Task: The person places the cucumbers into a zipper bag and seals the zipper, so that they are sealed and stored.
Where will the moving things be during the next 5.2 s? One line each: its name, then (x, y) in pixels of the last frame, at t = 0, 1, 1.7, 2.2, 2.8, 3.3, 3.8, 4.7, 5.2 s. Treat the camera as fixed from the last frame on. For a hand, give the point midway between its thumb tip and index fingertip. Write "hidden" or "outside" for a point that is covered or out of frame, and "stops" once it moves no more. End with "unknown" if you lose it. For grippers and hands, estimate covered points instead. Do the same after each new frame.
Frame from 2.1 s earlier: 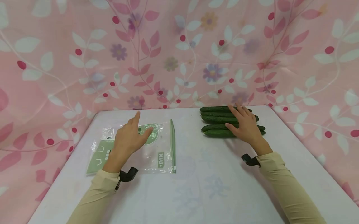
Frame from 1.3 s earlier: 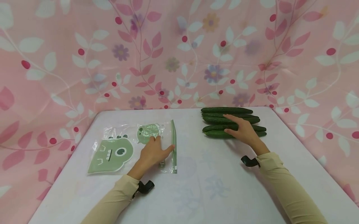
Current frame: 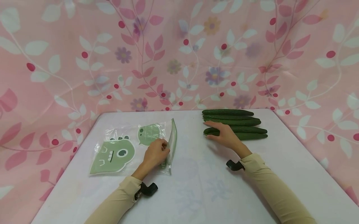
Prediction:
left hand: (167, 148) (167, 141) (160, 135) (156, 131) (160, 132) stops
right hand: (205, 131) (175, 137) (177, 138) (179, 136) (178, 136) (184, 133) (212, 124) (243, 123) (251, 131)

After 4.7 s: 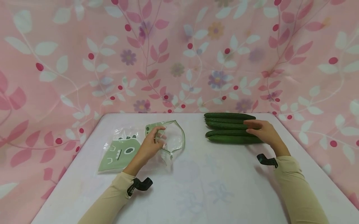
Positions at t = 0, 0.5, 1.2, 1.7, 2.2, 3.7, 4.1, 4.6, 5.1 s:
green cucumber: (237, 139) (237, 139) (238, 139) (239, 143) (239, 144) (228, 133) (219, 132) (209, 132) (199, 133)
right hand: (245, 126) (253, 134) (257, 140) (256, 144) (256, 147) (245, 136) (236, 135) (225, 134) (213, 134)

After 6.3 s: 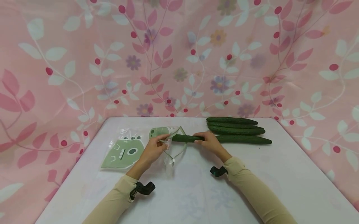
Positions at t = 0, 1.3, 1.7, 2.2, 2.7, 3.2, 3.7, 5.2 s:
clear zipper bag with green cartoon print: (141, 147) (140, 149) (142, 148) (142, 150) (143, 150) (144, 151) (145, 151) (147, 152)
green cucumber: (177, 138) (177, 139) (184, 141) (180, 141) (173, 140) (165, 138) (160, 137) (158, 136)
right hand: (193, 139) (199, 141) (207, 143) (205, 143) (195, 142) (187, 140) (180, 139) (184, 147)

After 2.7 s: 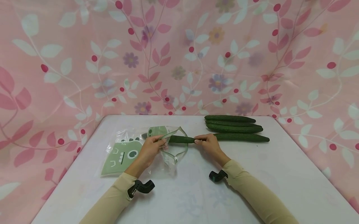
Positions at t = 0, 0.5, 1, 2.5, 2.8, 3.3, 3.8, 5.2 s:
green cucumber: (171, 139) (163, 136) (158, 135) stops
right hand: (193, 140) (186, 138) (178, 137) (182, 145) (184, 145) (206, 135) (237, 129) (254, 137)

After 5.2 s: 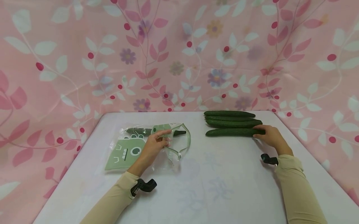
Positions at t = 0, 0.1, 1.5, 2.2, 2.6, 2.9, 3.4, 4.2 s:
green cucumber: (236, 132) (236, 132) (227, 125) (216, 128) (210, 130) (203, 131) (193, 133) (178, 135)
right hand: (254, 132) (253, 133) (246, 128) (234, 129) (229, 131) (222, 133) (213, 135) (198, 137)

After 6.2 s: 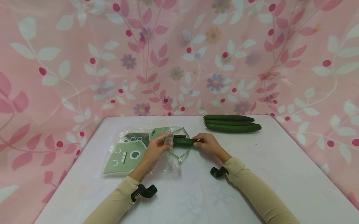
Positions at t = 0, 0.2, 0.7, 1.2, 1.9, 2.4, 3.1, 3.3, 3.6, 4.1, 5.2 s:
green cucumber: (168, 141) (164, 141) (159, 141) (156, 140) stops
right hand: (191, 142) (188, 142) (181, 142) (175, 142) (185, 143) (208, 135) (241, 125) (247, 125) (250, 127) (251, 130) (252, 130)

